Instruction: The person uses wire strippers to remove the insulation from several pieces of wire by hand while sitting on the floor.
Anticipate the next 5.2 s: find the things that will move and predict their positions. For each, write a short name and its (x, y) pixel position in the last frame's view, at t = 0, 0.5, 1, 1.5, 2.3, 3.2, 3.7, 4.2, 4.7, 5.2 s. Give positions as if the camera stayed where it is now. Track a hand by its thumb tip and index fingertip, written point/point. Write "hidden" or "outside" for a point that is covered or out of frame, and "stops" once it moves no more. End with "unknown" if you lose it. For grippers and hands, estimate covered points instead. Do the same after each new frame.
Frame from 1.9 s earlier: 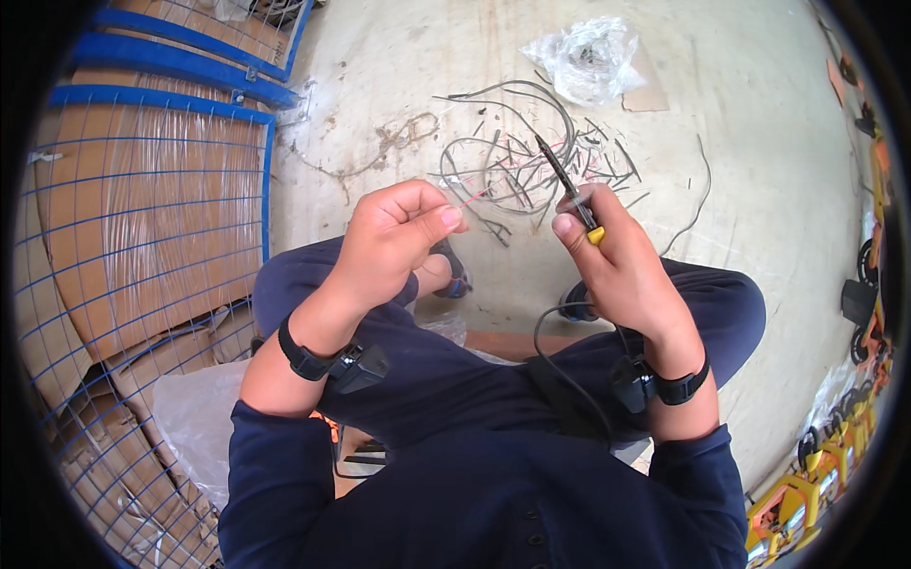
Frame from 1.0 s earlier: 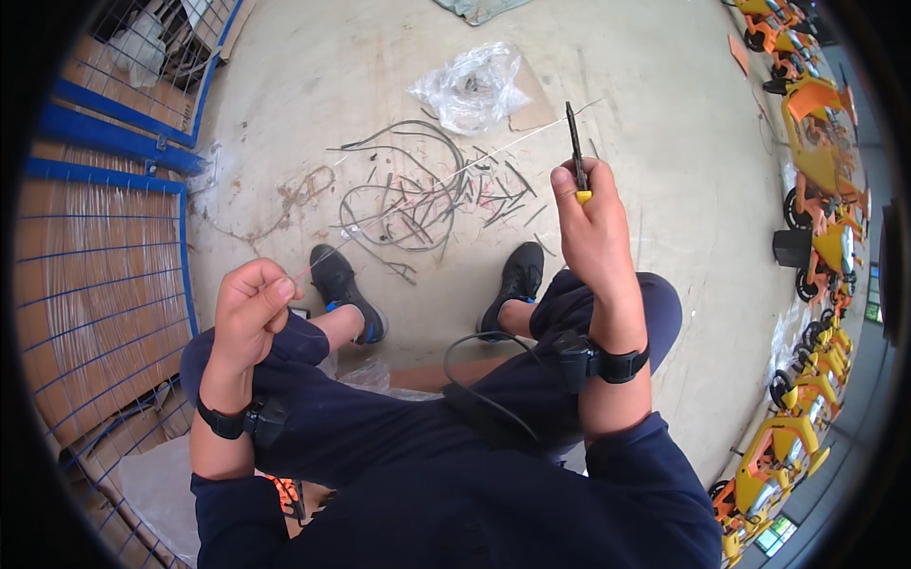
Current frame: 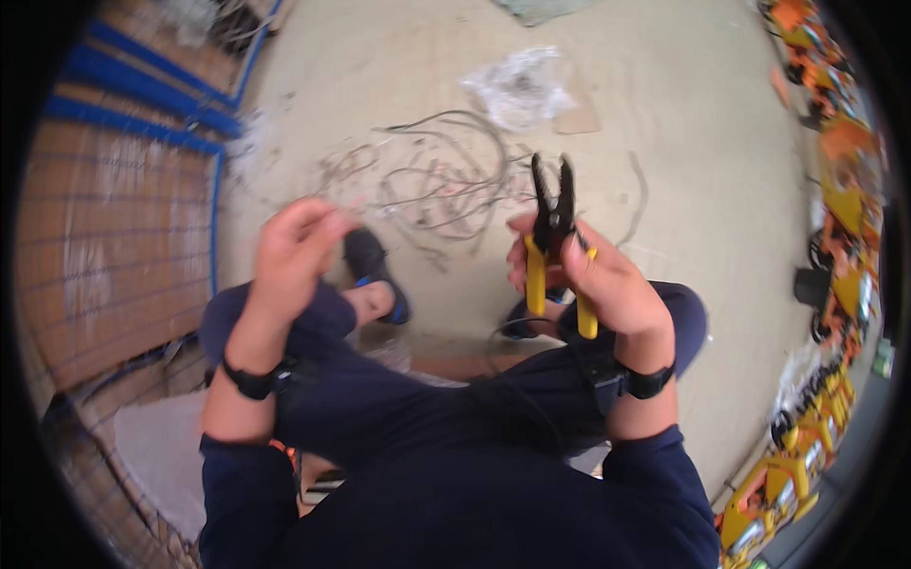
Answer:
yellow-handled wire stripper: (555, 232) (467, 277) (456, 281) (456, 280) (526, 214) (656, 172) (607, 219) (498, 271) (503, 248) (500, 260)
thin pink insulated wire: (362, 213) (412, 222) (418, 240) (418, 242) (420, 222) (500, 187) (455, 233) (460, 243) (445, 242) (464, 242)
left hand: (339, 214)/(344, 224) (396, 238)/(401, 240) (402, 252)/(407, 255) (404, 253)/(407, 258) (377, 252)/(386, 258) (319, 257)/(324, 266) (357, 274)/(366, 265) (454, 257)/(459, 225) (428, 239)/(436, 251) (434, 253)/(443, 246)
right hand: (564, 238)/(517, 226) (452, 297)/(448, 274) (443, 300)/(440, 280) (442, 299)/(448, 276) (502, 224)/(517, 224) (637, 169)/(657, 168) (606, 239)/(575, 241) (484, 298)/(480, 286) (483, 270)/(501, 232) (477, 284)/(487, 250)

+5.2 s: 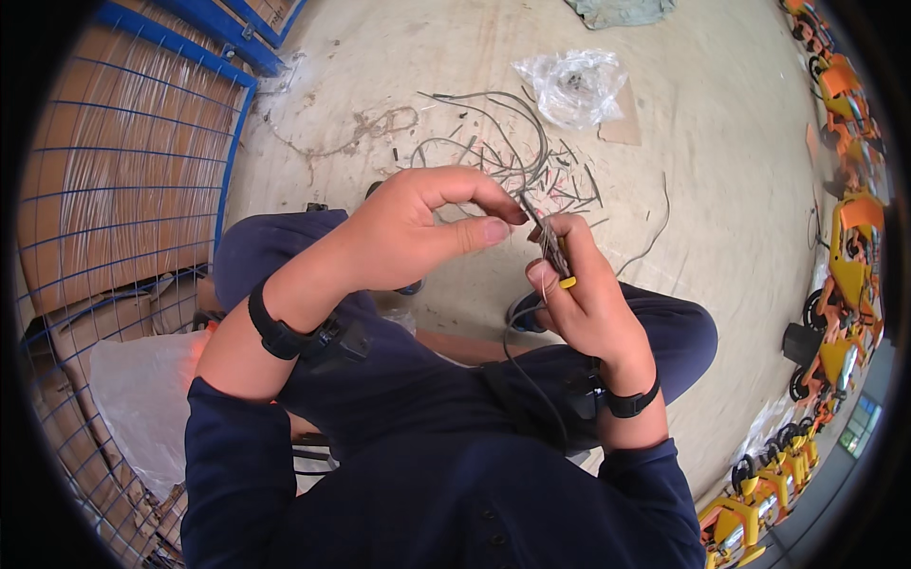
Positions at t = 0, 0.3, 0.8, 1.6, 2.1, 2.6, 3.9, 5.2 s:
yellow-handled wire stripper: (552, 249) (540, 256) (556, 230) (537, 244) (522, 249) (518, 246) (585, 217) (664, 197)
thin pink insulated wire: (525, 223) (511, 222) (504, 219) (493, 215) (484, 201) (487, 206) (499, 196) (458, 210)
left hand: (501, 228)/(507, 222) (498, 223)/(501, 232) (488, 214)/(491, 223) (472, 217)/(476, 225) (468, 204)/(464, 209) (474, 213)/(467, 222) (462, 200)/(466, 212) (439, 202)/(444, 211)
right hand: (525, 268)/(540, 236) (524, 283)/(513, 266) (539, 243)/(567, 210) (537, 267)/(524, 254) (511, 295)/(486, 248) (510, 288)/(488, 239) (572, 237)/(575, 203) (639, 204)/(638, 180)

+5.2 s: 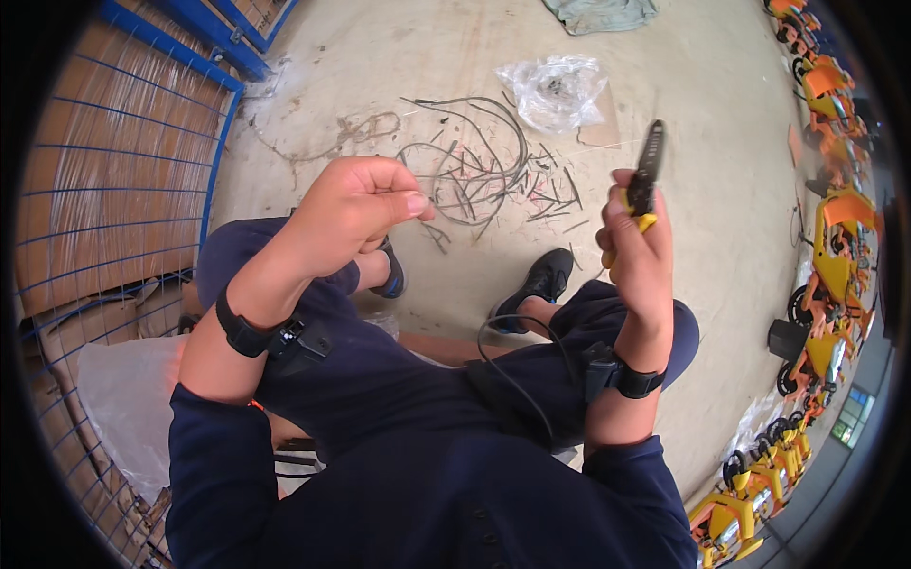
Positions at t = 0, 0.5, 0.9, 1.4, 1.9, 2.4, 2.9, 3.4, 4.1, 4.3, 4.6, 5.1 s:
yellow-handled wire stripper: (639, 193) (597, 213) (538, 228) (569, 213) (570, 200) (627, 158) (599, 102) (629, 88) (508, 175) (520, 188) (515, 210) (520, 229)
thin pink insulated wire: (437, 209) (419, 121) (500, 198) (465, 185) (495, 209) (430, 147) (371, 165) (370, 96) outside hidden hidden hidden
left hand: (418, 201)/(423, 210) (400, 125)/(420, 141) (484, 206)/(491, 200) (450, 189)/(447, 189) (475, 216)/(469, 216) (414, 145)/(421, 145) (303, 128)/(304, 149) (376, 74)/(391, 85) outside outside outside outside
right hand: (614, 200)/(613, 178) (581, 226)/(587, 189) (548, 247)/(540, 195) (545, 231)/(542, 183) (513, 223)/(528, 184) (597, 144)/(608, 138) (578, 98)/(590, 99) (608, 84)/(612, 79) (462, 204)/(470, 173) (480, 212)/(485, 187) (476, 233)/(479, 210) (482, 256)/(485, 235)

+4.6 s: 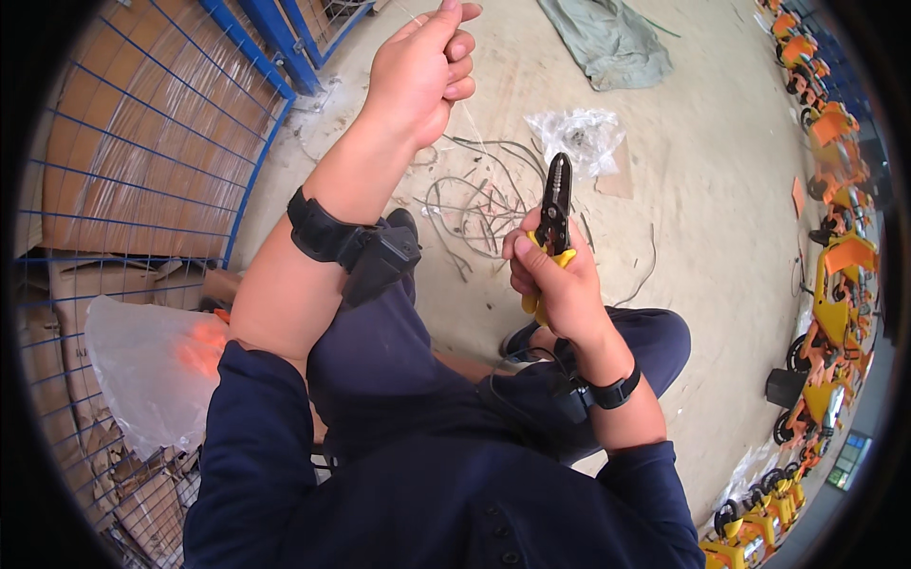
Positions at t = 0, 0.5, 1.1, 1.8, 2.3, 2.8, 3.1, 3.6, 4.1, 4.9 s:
yellow-handled wire stripper: (552, 228) (555, 243) (704, 181) (726, 123) (562, 248) (554, 246) (546, 245) (549, 250) (544, 253) (612, 211)
thin pink insulated wire: hidden hidden hidden (566, 237) (542, 190) (540, 194) (537, 202) (531, 207) (524, 216) (531, 181)
left hand: (452, 4)/(477, 14) (457, 9)/(461, 21) (477, 126)/(491, 109) (557, 235)/(549, 250) (531, 196)/(545, 183) (533, 191)/(534, 152) (529, 203)/(540, 163) (525, 200)/(532, 172) (521, 214)/(519, 223) (491, 188)/(489, 204)
right hand: (519, 243)/(523, 226) (524, 262)/(526, 246) (707, 162)/(699, 154) (722, 102)/(712, 112) (559, 252)/(538, 253) (548, 253)/(526, 250) (538, 253)/(524, 247) (533, 258)/(538, 246) (531, 269)/(546, 241) (596, 209)/(588, 220)

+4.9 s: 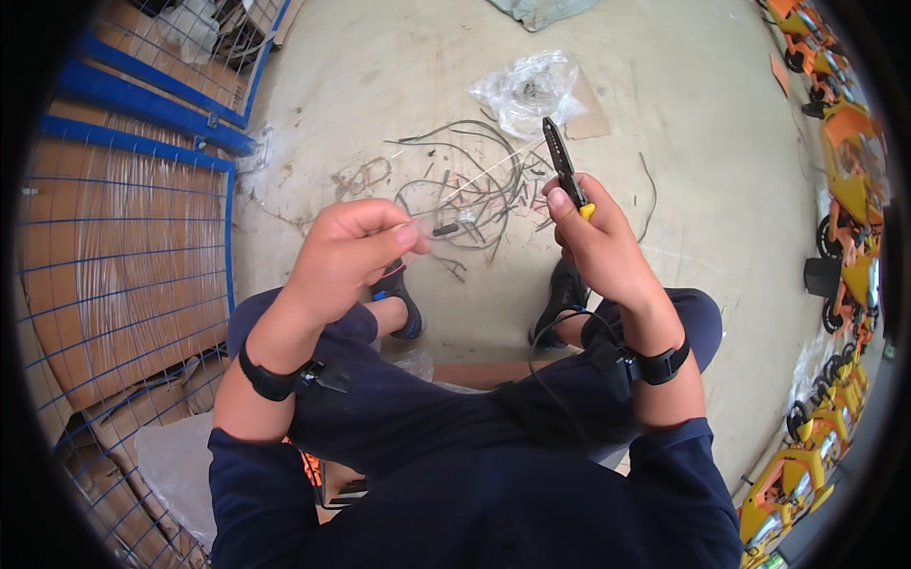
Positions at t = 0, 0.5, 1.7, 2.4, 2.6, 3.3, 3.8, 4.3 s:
yellow-handled wire stripper: (572, 186) (604, 169) (504, 243) (492, 278) (491, 277) (495, 289) (494, 284) (493, 249)
thin pink insulated wire: (458, 193) (446, 187) (457, 223) (459, 238) (458, 239) (455, 245) (456, 248) (448, 229)
left hand: (409, 229)/(416, 245) (374, 232)/(379, 245) (440, 253)/(446, 200) (454, 247)/(453, 254) (453, 251)/(454, 255) (444, 252)/(445, 256) (446, 256)/(442, 261) (434, 235)/(436, 248)
right hand: (550, 193)/(548, 204) (584, 170)/(579, 182) (504, 262)/(515, 225) (484, 286)/(467, 295) (485, 288)/(467, 299) (482, 304)/(473, 299) (483, 295)/(474, 308) (482, 263)/(502, 250)

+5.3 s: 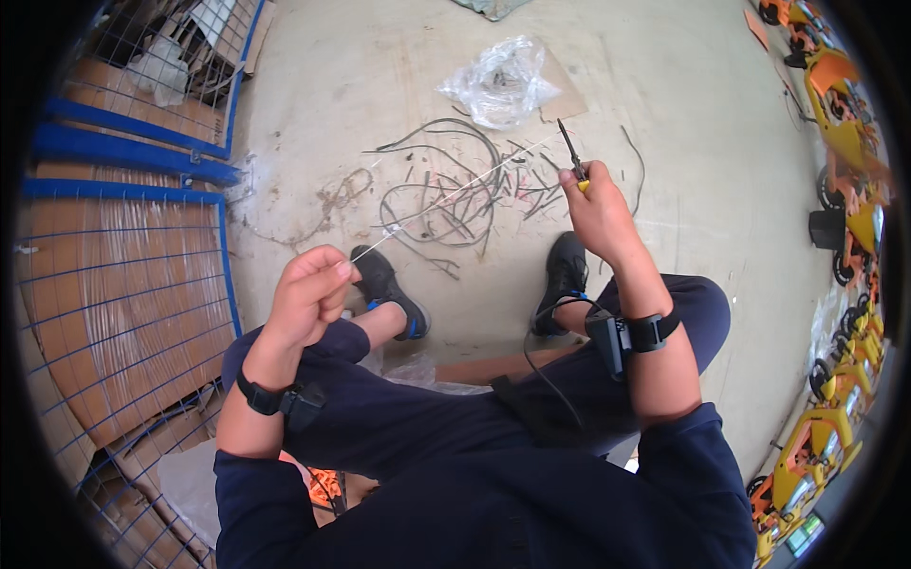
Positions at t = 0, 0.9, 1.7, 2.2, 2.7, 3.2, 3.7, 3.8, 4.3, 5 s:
yellow-handled wire stripper: (578, 168) (610, 159) (470, 249) (581, 188) (686, 168) (665, 176) (533, 234) (522, 236) (498, 255) (490, 261)
thin pink insulated wire: (427, 211) (336, 292) (384, 216) (349, 264) (377, 236) (360, 195) (437, 202) (455, 194) (461, 224) (452, 218)
left hand: (344, 261)/(348, 275) (317, 284)/(317, 293) (319, 180)/(340, 183) (333, 271)/(330, 272) (358, 236)/(365, 241) (343, 204)/(358, 207) (408, 206)/(419, 198) (429, 204)/(440, 189) (451, 224)/(457, 236) (449, 224)/(450, 236)
right hand: (563, 173)/(579, 179) (593, 160)/(606, 170) (456, 264)/(479, 248) (555, 196)/(559, 194) (666, 167)/(649, 162) (643, 177)/(629, 171) (508, 249)/(520, 230) (500, 254)/(512, 232) (483, 276)/(488, 255) (472, 281)/(478, 267)

